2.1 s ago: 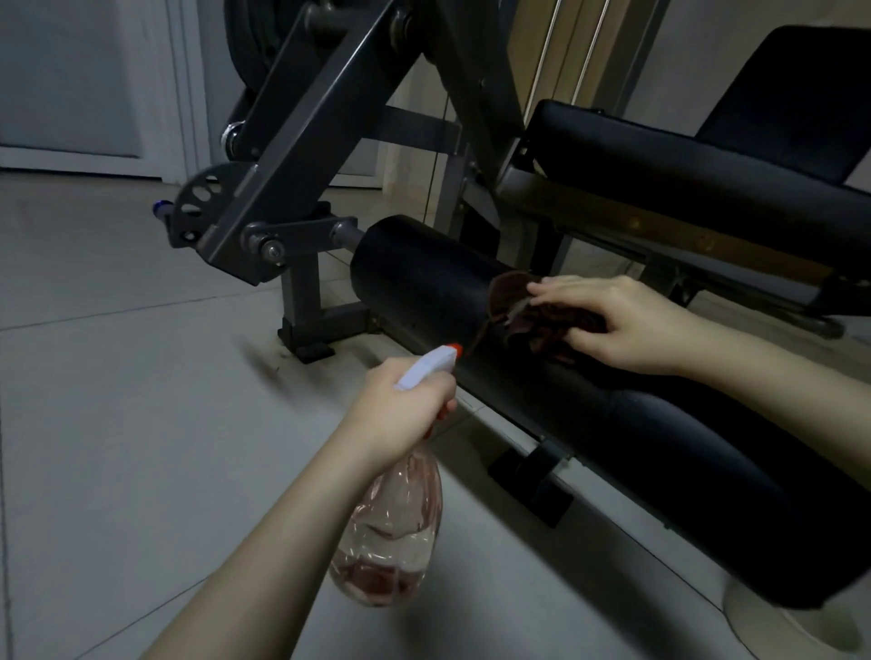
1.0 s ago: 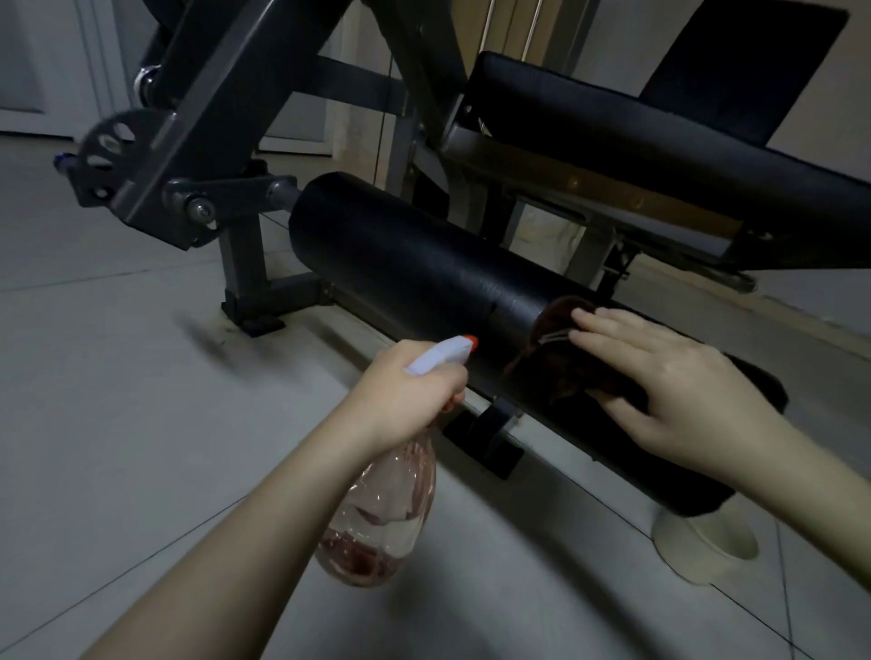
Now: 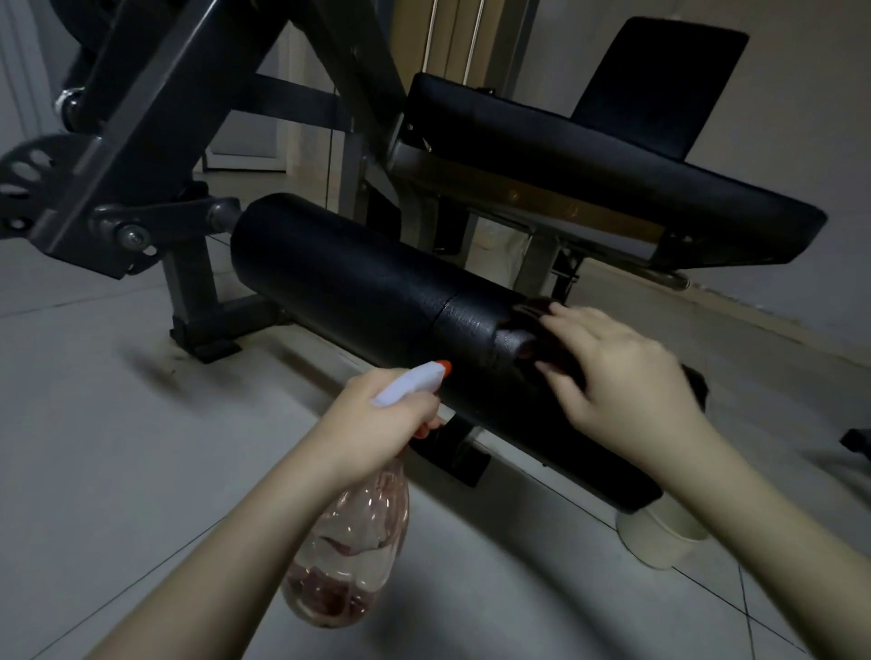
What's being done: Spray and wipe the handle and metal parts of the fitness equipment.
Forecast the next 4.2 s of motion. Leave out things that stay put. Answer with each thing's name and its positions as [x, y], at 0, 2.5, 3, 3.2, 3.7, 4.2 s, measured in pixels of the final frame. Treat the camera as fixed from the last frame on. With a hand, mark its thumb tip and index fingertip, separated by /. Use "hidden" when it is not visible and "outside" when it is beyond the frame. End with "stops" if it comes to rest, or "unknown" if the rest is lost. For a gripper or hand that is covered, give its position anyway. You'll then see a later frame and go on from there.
pink spray bottle with white trigger head: [354, 517] [228, 449] [223, 452] [242, 446] [247, 451] [237, 452]
dark brown cleaning cloth: [542, 340] [253, 216] [329, 270] [330, 271] [402, 236] [400, 232]
left hand: [441, 394]/[437, 419] [270, 324]/[277, 352] [276, 329]/[276, 354] [284, 321]/[300, 328] [290, 322]/[300, 344] [281, 344]/[286, 371]
right hand: [547, 368]/[546, 326] [249, 233]/[244, 201] [339, 304]/[313, 228] [327, 288]/[316, 221] [382, 230]/[378, 235] [382, 227]/[379, 236]

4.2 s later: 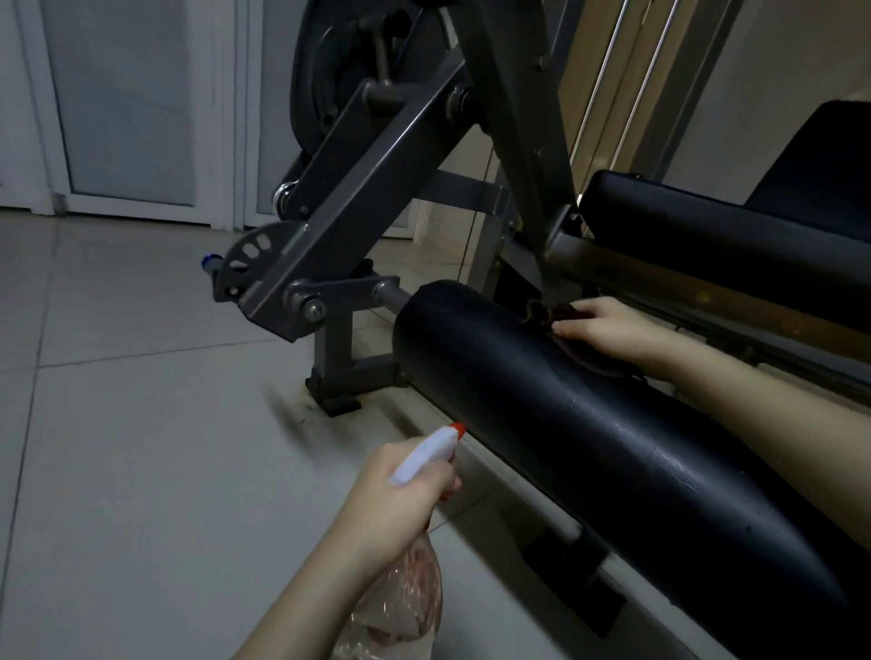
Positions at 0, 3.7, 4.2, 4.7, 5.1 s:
pink spray bottle with white trigger head: [395, 578] [489, 643] [460, 639] [462, 656] outside
dark brown cleaning cloth: [574, 333] [744, 435] [837, 603] [767, 462] outside
left hand: [454, 457]/[449, 482] [584, 458]/[596, 515] [554, 460]/[552, 493] [565, 463]/[562, 508] [691, 653]/outside
right hand: [552, 325]/[550, 335] [726, 397]/[699, 390] [838, 611]/[838, 550] [755, 418]/[733, 410] [848, 510]/[843, 488]

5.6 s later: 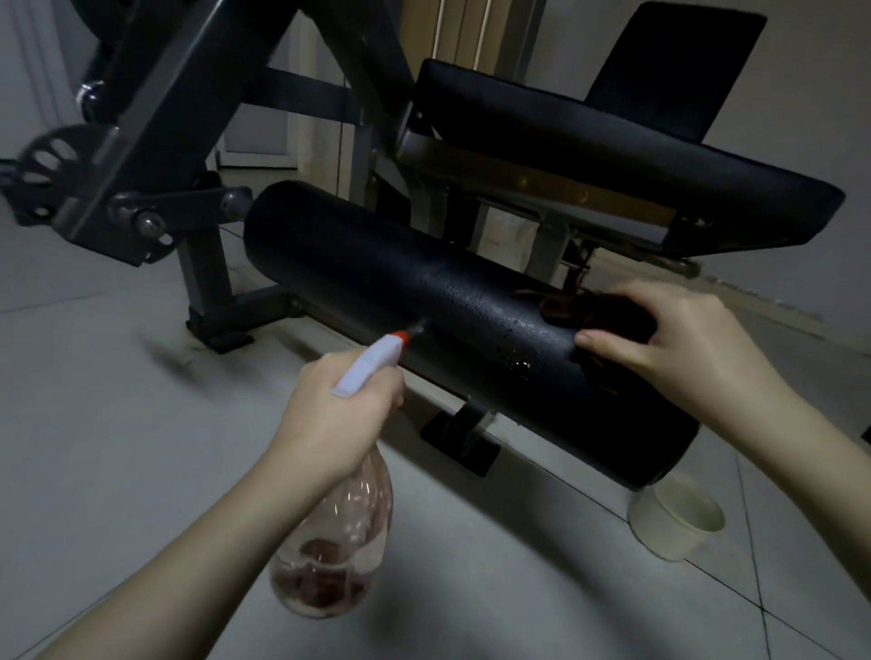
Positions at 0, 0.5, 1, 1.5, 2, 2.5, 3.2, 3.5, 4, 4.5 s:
pink spray bottle with white trigger head: [338, 504] [307, 470] [311, 474] [321, 473] [327, 474] [296, 458] [268, 448] [257, 454] [265, 449] [296, 451]
dark brown cleaning cloth: [602, 324] [583, 354] [663, 330] [481, 279] [443, 278] [391, 255] [287, 202] [266, 206] [341, 249] [434, 286]
left hand: [394, 371]/[387, 383] [335, 339]/[332, 360] [343, 341]/[334, 362] [350, 348]/[343, 369] [358, 354]/[352, 373] [314, 337]/[310, 360] [277, 333]/[275, 368] [266, 346]/[272, 362] [275, 329]/[275, 356] [316, 329]/[308, 356]
right hand: [579, 335]/[594, 296] [582, 392]/[591, 332] [625, 314]/[617, 283] [476, 259]/[472, 222] [445, 291]/[448, 257] [389, 256]/[392, 217] [267, 218]/[277, 188] [253, 214]/[258, 187] [340, 253]/[323, 228] [430, 322]/[416, 253]

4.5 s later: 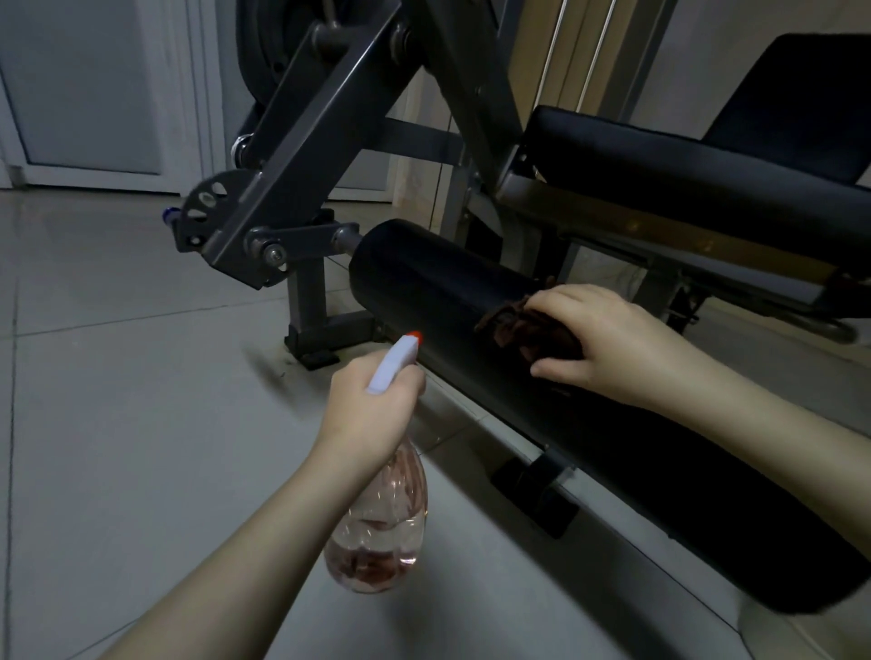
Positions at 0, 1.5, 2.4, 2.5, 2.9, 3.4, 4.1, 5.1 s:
pink spray bottle with white trigger head: [380, 490] [415, 505] [405, 517] [399, 513] [406, 523] [416, 525] [422, 524] [359, 489]
dark brown cleaning cloth: [533, 333] [519, 315] [610, 438] [640, 464] [658, 412] [727, 340] [613, 364] [449, 283]
left hand: [411, 368]/[399, 392] [468, 374]/[455, 392] [464, 384]/[448, 405] [456, 386]/[442, 400] [464, 388]/[449, 405] [480, 384]/[465, 403] [480, 398]/[470, 405] [392, 374]/[388, 393]
right hand: [526, 371]/[516, 297] [512, 329]/[512, 271] [617, 483]/[598, 444] [665, 507]/[632, 459] [684, 478]/[657, 394] [711, 350]/[691, 346] [600, 341]/[602, 302] [443, 283]/[449, 249]

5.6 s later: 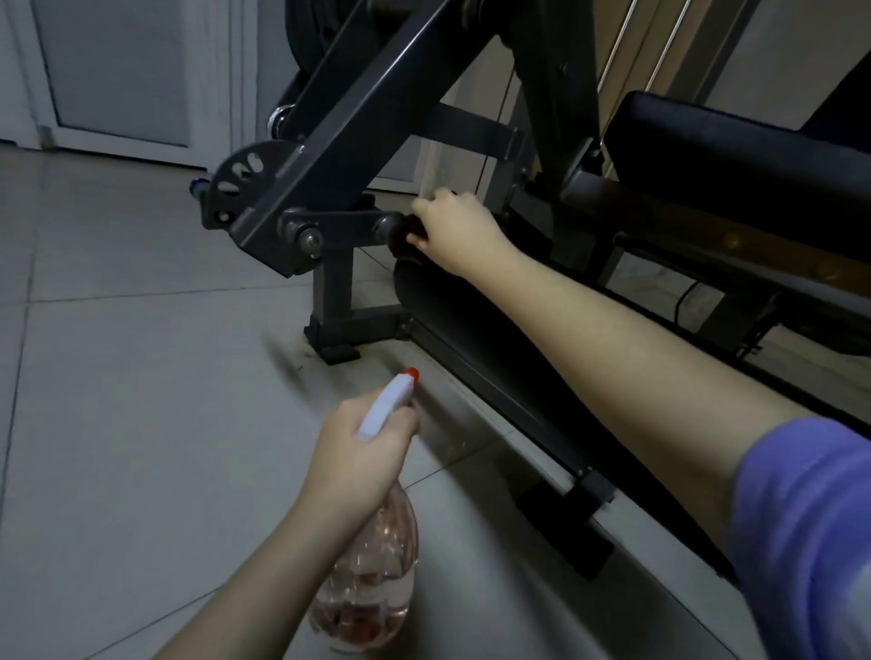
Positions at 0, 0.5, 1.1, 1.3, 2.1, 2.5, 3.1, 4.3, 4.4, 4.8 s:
pink spray bottle with white trigger head: [369, 538] [394, 546] [439, 573] [449, 579] [479, 598] [487, 608] [485, 600] [434, 570] [422, 563] [383, 537]
dark brown cleaning cloth: [411, 237] [480, 289] [612, 358] [644, 405] [733, 328] outside outside [483, 285] [458, 277] [413, 247]
left hand: [407, 412]/[407, 426] [438, 405]/[424, 425] [511, 415]/[491, 428] [524, 418]/[502, 429] [561, 432]/[527, 444] [563, 453]/[537, 462] [567, 445]/[537, 456] [483, 429]/[465, 445] [467, 427]/[452, 444] [411, 414]/[410, 428]
right hand: [411, 235]/[417, 211] [490, 302]/[466, 274] [619, 409]/[616, 370] [604, 457]/[631, 351] [711, 331]/[698, 332] outside [821, 579]/[843, 468] [472, 274]/[495, 242] [449, 261]/[472, 231] [404, 231]/[429, 206]

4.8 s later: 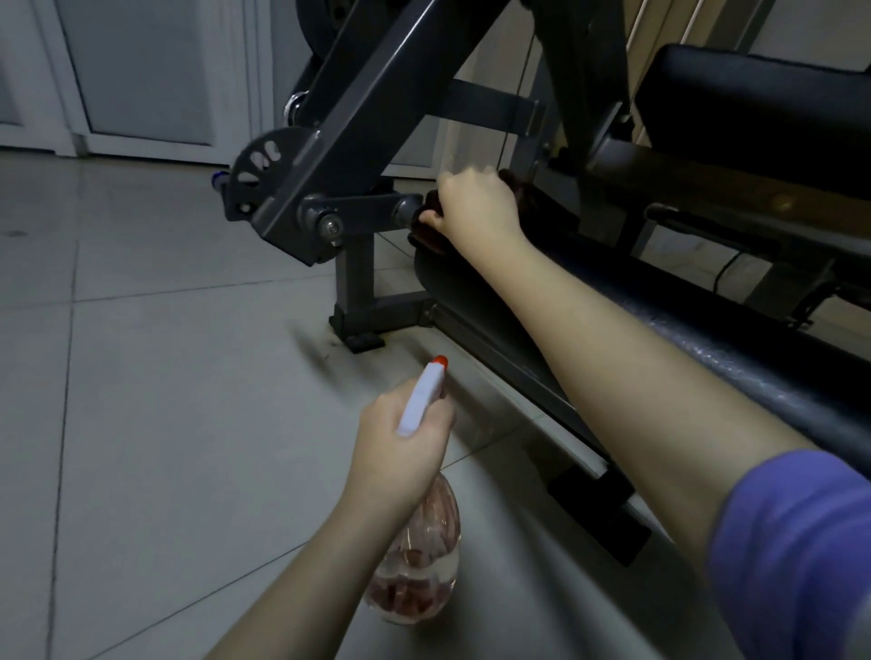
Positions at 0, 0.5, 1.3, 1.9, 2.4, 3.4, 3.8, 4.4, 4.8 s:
pink spray bottle with white trigger head: [416, 520] [437, 525] [468, 546] [498, 568] [522, 563] [493, 556] [481, 551] [454, 537] [438, 535]
dark brown cleaning cloth: [435, 226] [475, 247] [711, 363] [827, 317] outside [702, 324] [606, 273] [496, 227] [466, 216]
left hand: [439, 396]/[440, 411] [466, 404]/[455, 417] [511, 386]/[508, 398] [561, 406]/[556, 424] [584, 420]/[576, 431] [547, 406]/[532, 423] [532, 400]/[523, 404] [482, 407]/[479, 438] [465, 404]/[467, 427]
right hand: [426, 210]/[451, 182] [475, 242]/[473, 218] [720, 402]/[722, 298] [797, 317]/[777, 335] outside [612, 393]/[660, 334] [534, 280]/[569, 232] [450, 220]/[482, 185] [439, 202]/[462, 176]

